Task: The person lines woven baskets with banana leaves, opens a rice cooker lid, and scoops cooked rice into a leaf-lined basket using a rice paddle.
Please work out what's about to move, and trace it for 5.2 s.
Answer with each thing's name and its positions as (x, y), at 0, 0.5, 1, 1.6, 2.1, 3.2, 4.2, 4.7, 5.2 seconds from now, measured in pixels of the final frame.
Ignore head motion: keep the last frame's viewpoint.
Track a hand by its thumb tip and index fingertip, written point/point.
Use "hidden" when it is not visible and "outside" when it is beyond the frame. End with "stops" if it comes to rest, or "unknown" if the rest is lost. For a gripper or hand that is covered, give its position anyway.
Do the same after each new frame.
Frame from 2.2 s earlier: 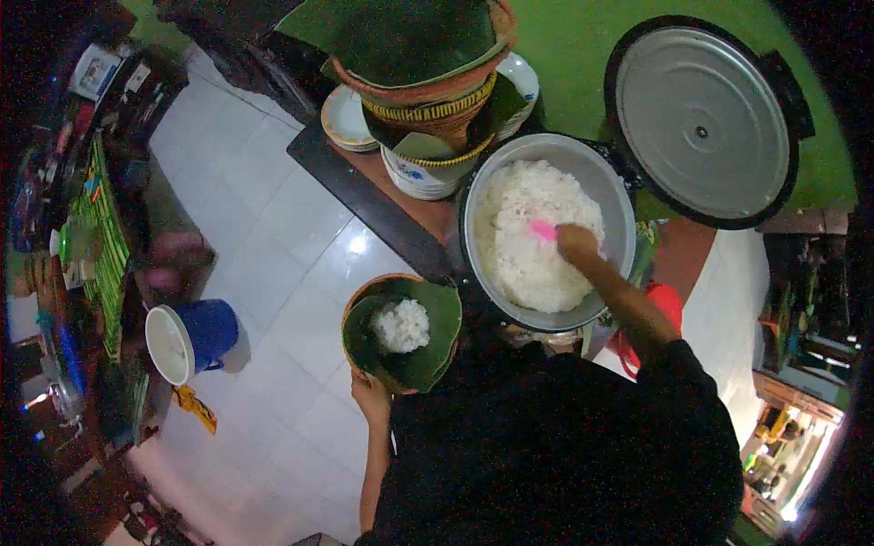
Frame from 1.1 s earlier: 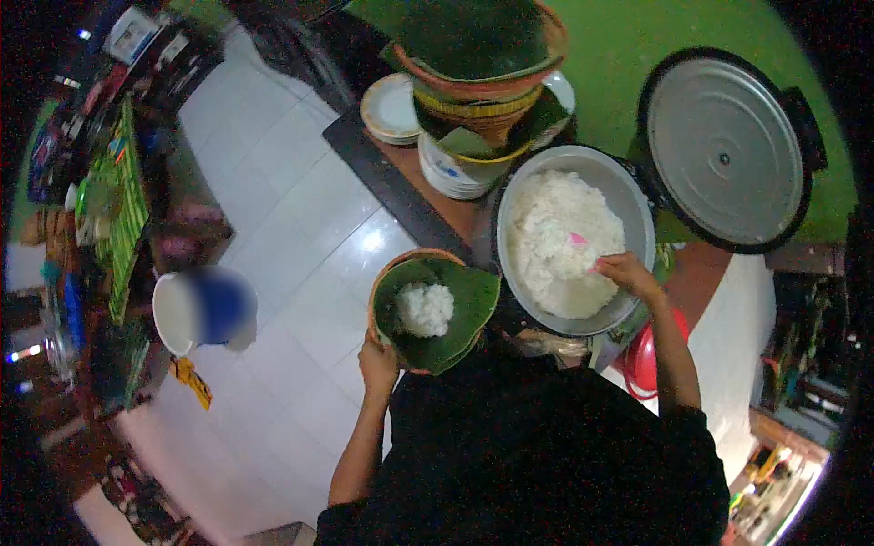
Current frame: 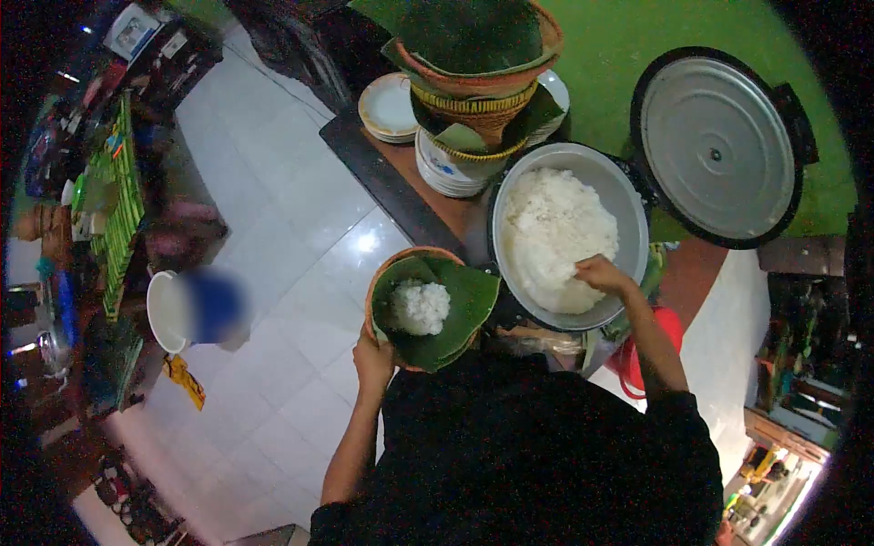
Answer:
pink rice paddle: (574, 272) (490, 281) (551, 225) (535, 255) (566, 260) (598, 218) (556, 264) (563, 270) (545, 284)
left hand: (383, 331)/(374, 321) (385, 340)/(378, 324) (385, 341)/(380, 328) (386, 346)/(381, 335) (388, 331)/(382, 325) (392, 350)/(389, 342) (391, 357)/(388, 346) (388, 350)/(385, 341) (388, 347)/(380, 331)
right hand: (575, 279)/(573, 276) (517, 301)/(510, 279) (577, 251)/(572, 233) (540, 264)/(541, 266) (566, 272)/(563, 268) (613, 228)/(613, 223) (558, 271)/(562, 274) (568, 277)/(564, 275) (546, 291)/(540, 270)

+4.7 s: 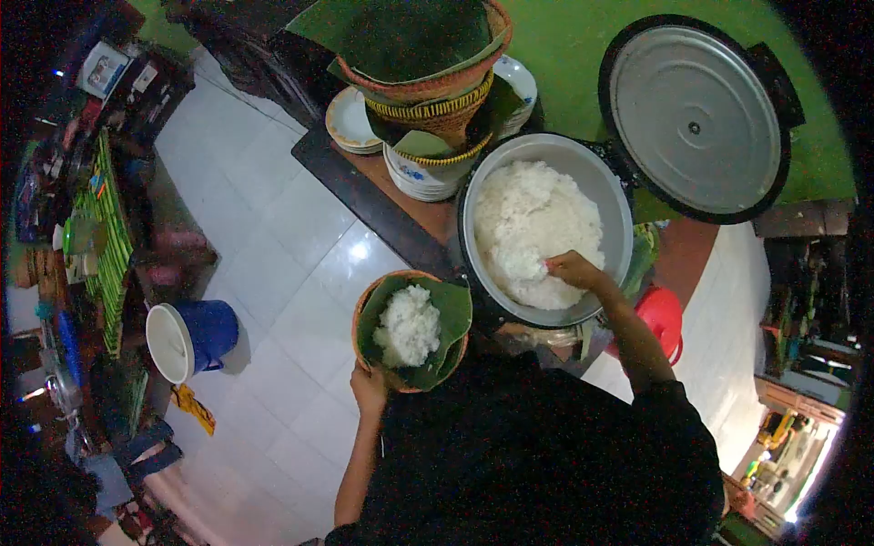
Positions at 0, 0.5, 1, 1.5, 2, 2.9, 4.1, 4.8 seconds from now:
pink rice paddle: (545, 265) (515, 287) (413, 340) (549, 233) (508, 253) (550, 270) (542, 189) (515, 239)
left hand: (375, 364)/(371, 355) (372, 361)/(364, 346) (365, 355)/(356, 343) (365, 355)/(363, 344) (368, 363)/(369, 353) (366, 347)/(360, 344) (375, 375)/(374, 363) (379, 378)/(376, 364)
right hand: (550, 271)/(546, 269) (516, 295)/(509, 273) (455, 343)/(433, 323) (573, 241)/(571, 234) (515, 257)/(517, 255) (549, 284)/(546, 263) (560, 197)/(558, 194) (525, 245)/(524, 241)

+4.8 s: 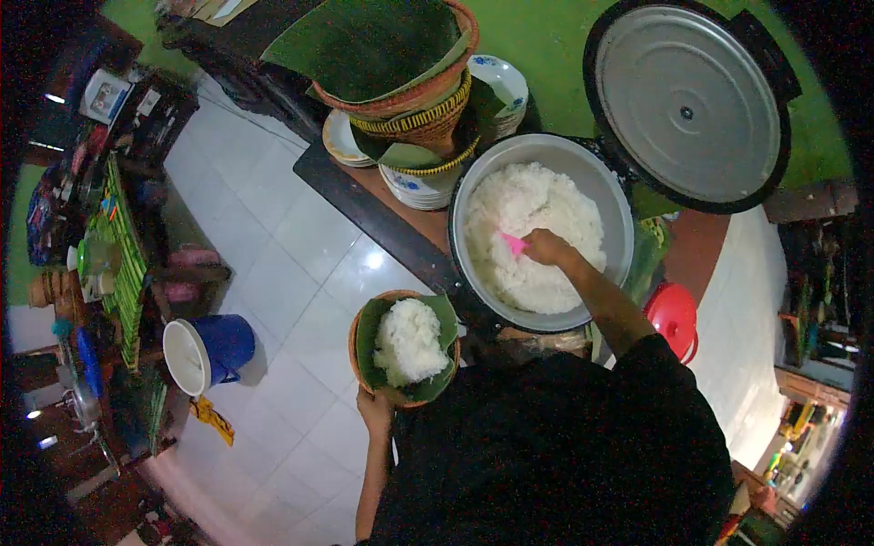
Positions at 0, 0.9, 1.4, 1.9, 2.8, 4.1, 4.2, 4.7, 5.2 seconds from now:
pink rice paddle: (513, 244) (549, 243) (525, 255) (527, 281) (406, 322) (519, 278) (524, 286) (553, 255) (394, 315)
right hand: (523, 250)/(523, 246) (559, 252)/(555, 253) (528, 263)/(532, 261) (526, 282)/(527, 284) (447, 341)/(438, 314) (530, 286)/(528, 279) (533, 291)/(532, 287) (561, 267)/(553, 258) (442, 332)/(419, 304)

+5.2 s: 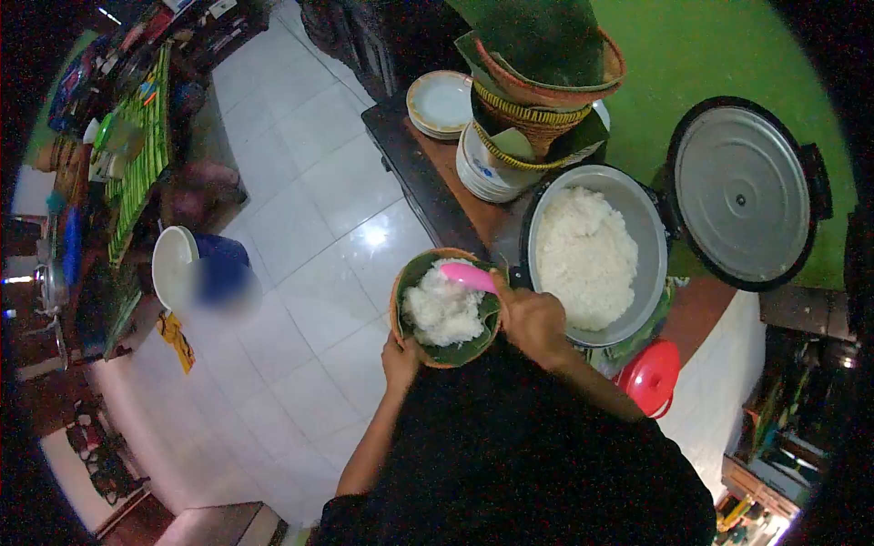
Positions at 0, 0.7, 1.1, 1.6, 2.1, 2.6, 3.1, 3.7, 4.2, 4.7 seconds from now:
pink rice paddle: (470, 277) (465, 286) (601, 254) (595, 225) (561, 258) (563, 290) (614, 279) (465, 290) (442, 322) (465, 294)
right hand: (510, 305)/(499, 273) (507, 311)/(499, 282) (621, 273)/(616, 269) (607, 240)/(607, 240) (569, 264)/(571, 266) (565, 296)/(570, 299) (614, 282)/(614, 288) (504, 321)/(497, 285) (494, 341)/(474, 315) (509, 315)/(500, 289)

